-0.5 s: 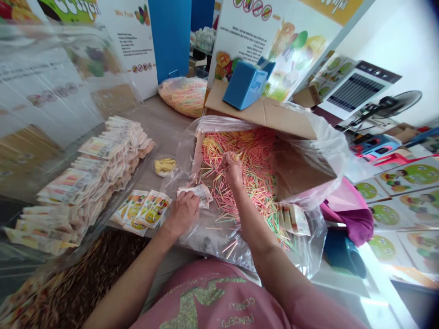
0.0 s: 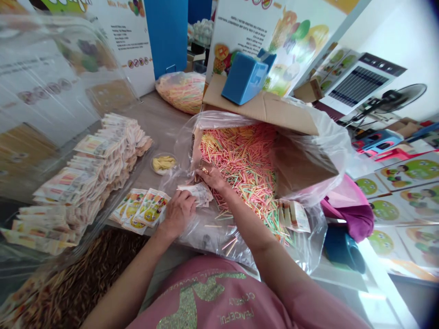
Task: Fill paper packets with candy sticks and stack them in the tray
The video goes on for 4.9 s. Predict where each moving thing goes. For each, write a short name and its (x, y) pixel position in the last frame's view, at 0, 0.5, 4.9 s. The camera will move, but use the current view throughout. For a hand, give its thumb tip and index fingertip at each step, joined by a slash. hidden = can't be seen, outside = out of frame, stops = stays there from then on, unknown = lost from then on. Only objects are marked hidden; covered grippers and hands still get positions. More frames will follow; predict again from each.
bunch of candy sticks: (206, 170) (226, 164) hidden
left hand: (194, 202)/(196, 204) (198, 194)/(190, 196) (193, 196)/(195, 197)
right hand: (196, 169)/(200, 178) (227, 155)/(211, 159) (213, 160)/(201, 160)

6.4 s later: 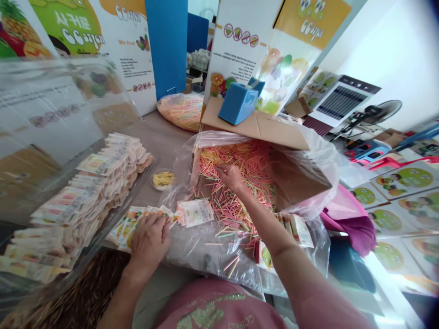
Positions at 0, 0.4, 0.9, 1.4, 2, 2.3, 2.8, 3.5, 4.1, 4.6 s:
printed paper candy packet: (196, 212) (196, 212) (196, 212) (196, 212) (196, 212) (196, 212) (205, 206) (218, 200) (212, 202) (189, 236)
bunch of candy sticks: hidden hidden hidden hidden (225, 164) (212, 177) (237, 178) (233, 187) (215, 200) hidden
left hand: (169, 224)/(171, 222) (194, 222)/(198, 215) (192, 219)/(198, 221) (194, 214)/(197, 217) (191, 213)/(192, 220) (191, 217)/(193, 222) (209, 210)/(200, 212) (224, 206)/(217, 205) (217, 196)/(213, 199) (190, 235)/(186, 242)
right hand: (215, 168)/(212, 174) (212, 159)/(210, 156) unknown

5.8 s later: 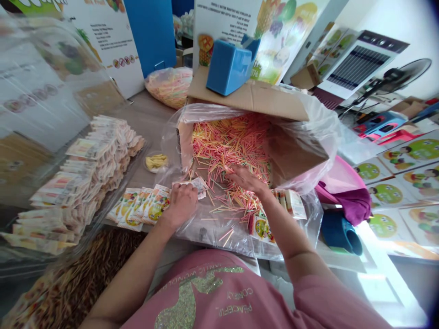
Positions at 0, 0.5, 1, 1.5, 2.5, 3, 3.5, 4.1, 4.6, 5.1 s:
printed paper candy packet: (194, 187) (194, 187) (194, 187) (194, 187) (194, 185) (196, 184) (200, 184) (204, 174) (201, 191) (161, 198)
bunch of candy sticks: hidden (231, 151) (225, 154) (229, 151) (227, 155) (221, 158) (214, 173) hidden hidden hidden
left hand: (193, 196)/(195, 196) (193, 196)/(195, 199) (193, 196)/(193, 200) (193, 194)/(194, 197) (194, 185)/(193, 185) (196, 187)/(192, 186) (203, 187)/(199, 185) (208, 182)/(206, 178) (203, 197)/(198, 202) (181, 203)/(187, 188)
right hand: (227, 175)/(229, 181) (228, 155)/(228, 159) (212, 154)/(221, 162) (224, 146)/(215, 151) (232, 144)/(209, 145) (212, 152)/(207, 153) (206, 161)/(188, 171) (200, 153)/(192, 156) (200, 193)/(201, 195) (219, 168)/(203, 161)

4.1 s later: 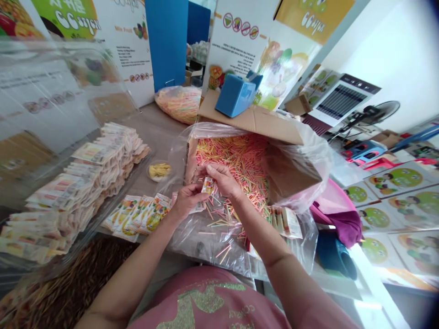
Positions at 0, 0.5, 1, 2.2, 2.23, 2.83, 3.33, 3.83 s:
printed paper candy packet: (208, 186) (202, 203) (162, 207) (159, 214) stops
left hand: (211, 194)/(209, 190) (205, 209)/(199, 214) (182, 214)/(189, 199) (191, 209)/(193, 212) stops
right hand: (207, 167)/(198, 168) (203, 205)/(203, 207) (220, 181)/(205, 173) (204, 180)/(206, 174) (204, 180)/(206, 174) (206, 178)/(205, 177) (210, 186)/(204, 171) (203, 182)/(202, 176)

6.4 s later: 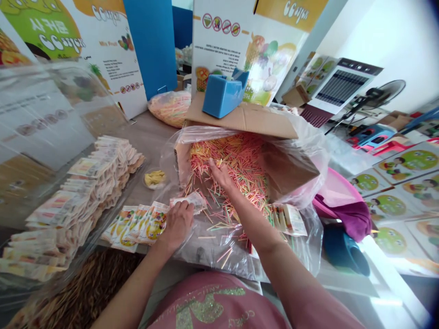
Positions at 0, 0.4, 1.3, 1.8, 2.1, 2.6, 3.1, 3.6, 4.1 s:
printed paper candy packet: (193, 203) (195, 203) (200, 198) (203, 196) (203, 194) (211, 186) (220, 171) (208, 199) (159, 223)
bunch of candy sticks: hidden (209, 172) (224, 176) (225, 176) (218, 179) (228, 173) hidden hidden hidden
left hand: (189, 214)/(193, 214) (188, 208)/(192, 212) (203, 202)/(198, 204) (206, 197)/(203, 198) (208, 194)/(204, 197) (214, 189)/(210, 191) (219, 176)/(216, 177) (210, 205)/(207, 209) (152, 231)/(158, 218)

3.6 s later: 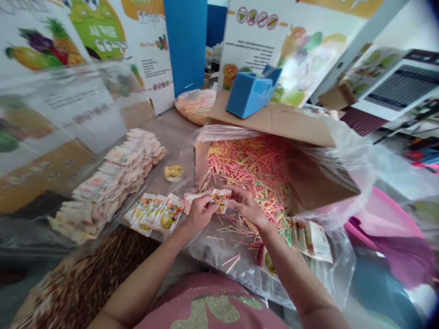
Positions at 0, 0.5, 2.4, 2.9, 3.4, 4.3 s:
printed paper candy packet: (219, 199) (170, 215) stops
printed paper candy packet: hidden (204, 201) (204, 201) (204, 201) (208, 199) (221, 198)
bunch of candy sticks: hidden hidden (250, 165) (234, 172) (219, 179) (242, 187)
left hand: (221, 206)/(217, 209) (164, 221)/(170, 210) (202, 206)/(204, 208) (203, 207)/(205, 208) (203, 206)/(204, 209) (219, 205)/(214, 207)
right hand: (221, 204)/(220, 202) (218, 186)/(215, 187) (250, 156)/(251, 156) unknown

